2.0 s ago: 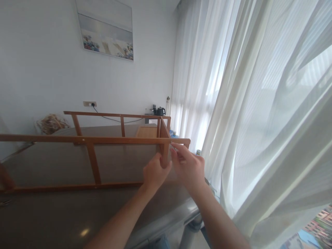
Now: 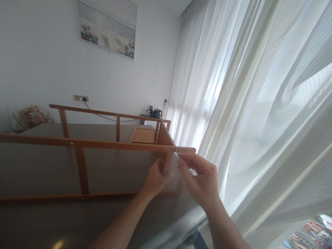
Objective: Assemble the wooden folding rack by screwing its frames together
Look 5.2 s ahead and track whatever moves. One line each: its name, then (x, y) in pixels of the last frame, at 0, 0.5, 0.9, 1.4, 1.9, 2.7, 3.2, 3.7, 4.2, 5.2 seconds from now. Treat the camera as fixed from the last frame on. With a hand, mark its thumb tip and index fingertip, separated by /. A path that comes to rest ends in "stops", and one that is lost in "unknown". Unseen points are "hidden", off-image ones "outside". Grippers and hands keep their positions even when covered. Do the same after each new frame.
wooden folding rack: (107, 152) (108, 152) (107, 153) (100, 158) (103, 152) (103, 152) (103, 152) (104, 151) (101, 151) (101, 152)
left hand: (172, 172)/(167, 168) (172, 172)/(167, 168) (173, 173)/(166, 167) (164, 170)/(158, 175) (170, 149)/(178, 149) (170, 150)/(178, 149) (171, 152)/(179, 152) (172, 150)/(179, 150) (173, 150)/(179, 153) (171, 150)/(178, 149)
right hand: (180, 162)/(177, 156) (182, 165)/(178, 158) (183, 163)/(181, 158) (182, 164)/(182, 166) (182, 166)/(175, 161) (179, 167)/(176, 161) (180, 160)/(177, 160) (181, 163)/(177, 157) (183, 162)/(181, 157) (180, 165)/(174, 163)

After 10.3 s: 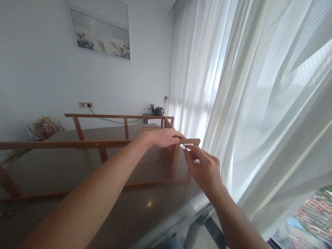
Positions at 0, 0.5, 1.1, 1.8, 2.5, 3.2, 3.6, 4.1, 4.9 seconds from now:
small metal hex key: (185, 147) (184, 146) (184, 147) (184, 147) (189, 147) (179, 163) (179, 167) (182, 170) (184, 172)
left hand: (179, 143)/(185, 144) (179, 142)/(185, 142) (179, 142)/(185, 142) (179, 142)/(185, 141) (179, 142)/(185, 140) (168, 155)/(170, 154) (179, 164)/(173, 165) (179, 165)/(175, 167) (177, 170)/(175, 166)
right hand: (187, 150)/(185, 148) (186, 155)/(182, 149) (186, 154)/(183, 149) (186, 153)/(183, 149) (192, 161)/(189, 155) (185, 167)/(179, 166) (187, 171)/(180, 176) (187, 173)/(181, 180) (194, 173)/(186, 175)

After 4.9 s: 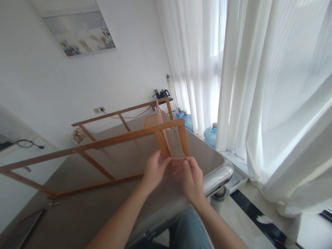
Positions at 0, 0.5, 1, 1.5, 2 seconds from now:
small metal hex key: (178, 158) (185, 160) hidden hidden hidden
wooden folding rack: (115, 147) (113, 148) (107, 146) (100, 151) (120, 146)
left hand: (171, 157)/(170, 152) (157, 171)/(158, 173) (153, 170)/(154, 173) (153, 171)/(155, 174) (157, 172)/(157, 172)
right hand: (185, 160)/(179, 163) (182, 161)/(184, 163) (192, 181)/(195, 184) (172, 174)/(170, 174) (159, 165)/(172, 156)

